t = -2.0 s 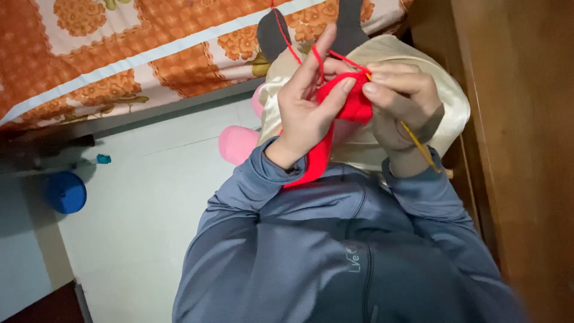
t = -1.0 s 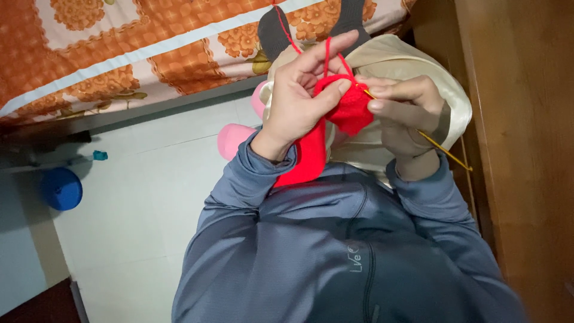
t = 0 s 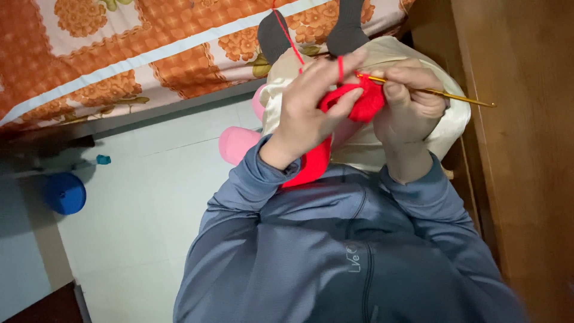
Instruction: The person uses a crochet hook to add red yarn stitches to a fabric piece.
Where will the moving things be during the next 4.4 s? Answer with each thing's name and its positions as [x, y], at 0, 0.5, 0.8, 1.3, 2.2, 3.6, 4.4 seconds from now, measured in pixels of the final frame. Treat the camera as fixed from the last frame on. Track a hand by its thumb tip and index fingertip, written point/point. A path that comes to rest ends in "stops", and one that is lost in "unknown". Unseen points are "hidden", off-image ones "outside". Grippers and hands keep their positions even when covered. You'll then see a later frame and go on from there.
gold crochet hook: [426, 91] [398, 72] [414, 76] [393, 71] [415, 73] [425, 82] [402, 64]
left hand: [356, 87]/[358, 53] [352, 77]/[348, 49] [339, 82]/[361, 65] [350, 74]/[345, 43] [343, 75]/[337, 61] [337, 78]/[352, 62] [337, 91]/[343, 94]
right hand: [390, 85]/[391, 75] [394, 68]/[391, 56] [387, 72]/[387, 65] [392, 68]/[386, 58] [389, 73]/[388, 63] [386, 77]/[385, 70] [399, 63]/[394, 53]

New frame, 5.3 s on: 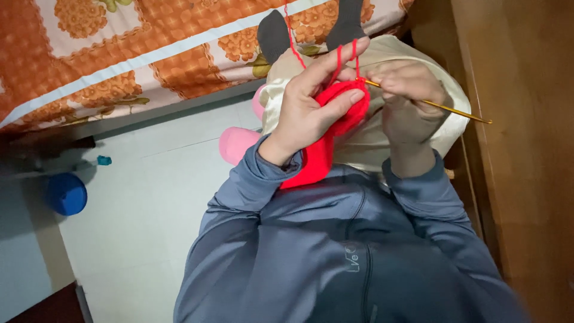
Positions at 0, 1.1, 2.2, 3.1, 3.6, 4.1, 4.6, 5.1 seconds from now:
gold crochet hook: [425, 101] [418, 73] [445, 70] [423, 99] [386, 120] [404, 135] [434, 79] [438, 93]
left hand: [359, 91]/[358, 42] [363, 81]/[371, 44] [357, 82]/[365, 49] [355, 77]/[365, 50] [360, 82]/[350, 36] [348, 76]/[358, 41] [367, 85]/[370, 40] [372, 91]/[376, 53]
right hand: [388, 92]/[383, 88] [394, 70]/[391, 61] [404, 75]/[403, 64] [391, 83]/[381, 76] [369, 80]/[365, 85] [367, 109]/[366, 104] [405, 79]/[403, 68] [399, 84]/[396, 75]

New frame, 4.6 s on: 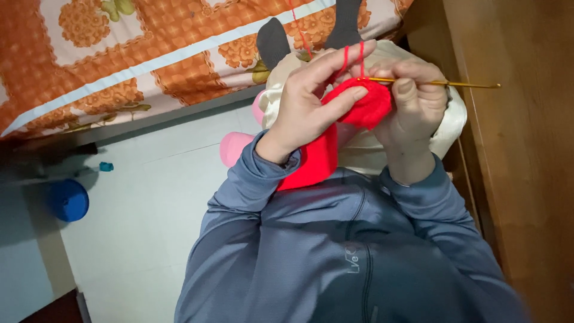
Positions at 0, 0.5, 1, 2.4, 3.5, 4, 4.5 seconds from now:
gold crochet hook: [430, 83] [433, 96] [422, 61] [431, 78] [441, 109] [447, 72] [430, 74]
red crocheted fabric piece: [334, 126] [338, 130] [344, 119] [338, 126] [332, 130] [329, 137] [335, 132]
left hand: [365, 88]/[366, 46] [369, 95]/[373, 58] [373, 87]/[383, 74] [367, 92]/[361, 42] [358, 96]/[359, 53] [348, 107]/[372, 77] [360, 89]/[371, 58]
right hand: [402, 83]/[399, 72] [395, 88]/[393, 79] [413, 55]/[414, 34] [411, 75]/[408, 69] [403, 95]/[399, 88] [405, 83]/[398, 78] [403, 76]/[399, 67]

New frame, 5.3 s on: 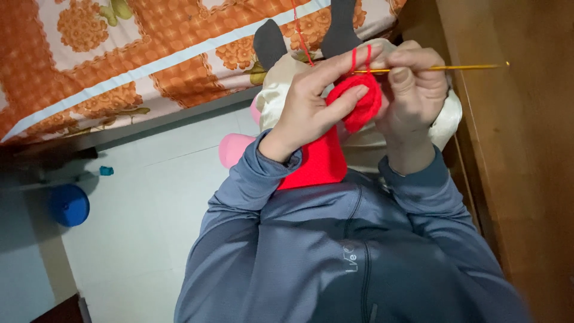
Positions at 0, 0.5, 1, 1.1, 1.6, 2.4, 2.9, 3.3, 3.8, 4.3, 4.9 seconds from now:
gold crochet hook: [430, 68] [430, 57] [431, 63] [430, 64] [428, 61] [411, 51] [429, 24] [421, 33] [418, 35] [415, 34] [418, 39]
red crocheted fabric piece: [334, 129] [337, 126] [338, 128] [338, 128] [334, 129] [335, 121] [346, 108] [344, 104] [341, 105] [344, 105] [348, 105]
left hand: [364, 89]/[368, 51] [363, 103]/[371, 57] [368, 95]/[373, 50] [369, 91]/[370, 51] [355, 70]/[366, 45] [330, 60]/[337, 36] [355, 39]/[363, 8] [358, 43]/[365, 15] [354, 54]/[371, 15] [360, 55]/[372, 17] [362, 58]/[375, 22]
right hand: [396, 69]/[393, 62] [406, 65]/[400, 59] [400, 64]/[395, 54] [398, 67]/[394, 56] [371, 89]/[380, 47] [402, 77]/[404, 75] [383, 56]/[378, 49] [385, 39]/[385, 34] [390, 43]/[391, 38] stops

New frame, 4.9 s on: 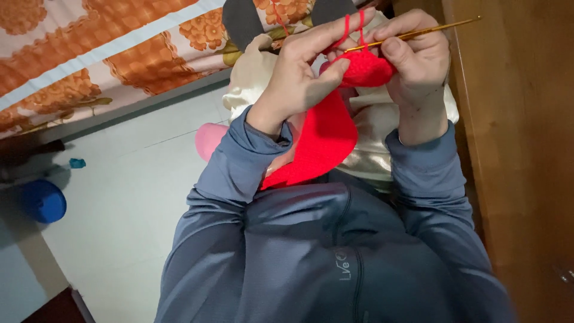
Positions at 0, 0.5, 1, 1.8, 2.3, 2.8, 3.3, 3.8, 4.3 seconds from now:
gold crochet hook: [413, 34] [411, 36] [412, 36] [410, 36] [417, 37] [416, 36] [414, 42] [451, 62] [454, 67]
red crocheted fabric piece: [334, 111] [334, 110] [334, 111] [332, 112] [334, 113] [333, 116] [331, 117] [337, 125] [338, 130]
left hand: [349, 56]/[364, 16] [349, 57]/[363, 15] [346, 57]/[365, 18] [351, 58]/[363, 20] [325, 71]/[373, 18] [354, 68]/[365, 17] [334, 54]/[350, 7] [372, 87]/[374, 20] [368, 90]/[375, 20]
right hand: [386, 41]/[381, 35] [386, 41]/[380, 35] [386, 42]/[380, 38] [386, 45]/[377, 40] [383, 45]/[381, 41] [387, 45]/[385, 44] [380, 52]/[377, 48] [410, 67]/[403, 61] [418, 71]/[421, 61]

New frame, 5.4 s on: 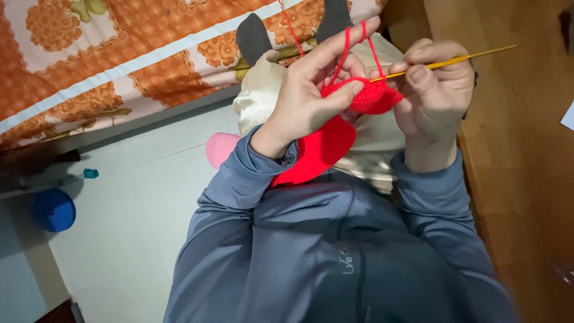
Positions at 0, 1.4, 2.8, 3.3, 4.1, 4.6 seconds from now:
gold crochet hook: [445, 63] [403, 112] [421, 66] [435, 71] [418, 59] [422, 66]
red crocheted fabric piece: [335, 122] [356, 127] [351, 124] [354, 118] [359, 100] [358, 101]
left hand: [363, 79]/[369, 24] [372, 75]/[350, 15] [381, 81]/[386, 69] [362, 71]/[366, 52] [379, 91]/[392, 77] [364, 79]/[359, 29]
right hand: [413, 66]/[414, 58] [377, 81]/[381, 81] [412, 61]/[414, 45] [415, 63]/[418, 51] [408, 54]/[406, 42] [410, 63]/[410, 55]

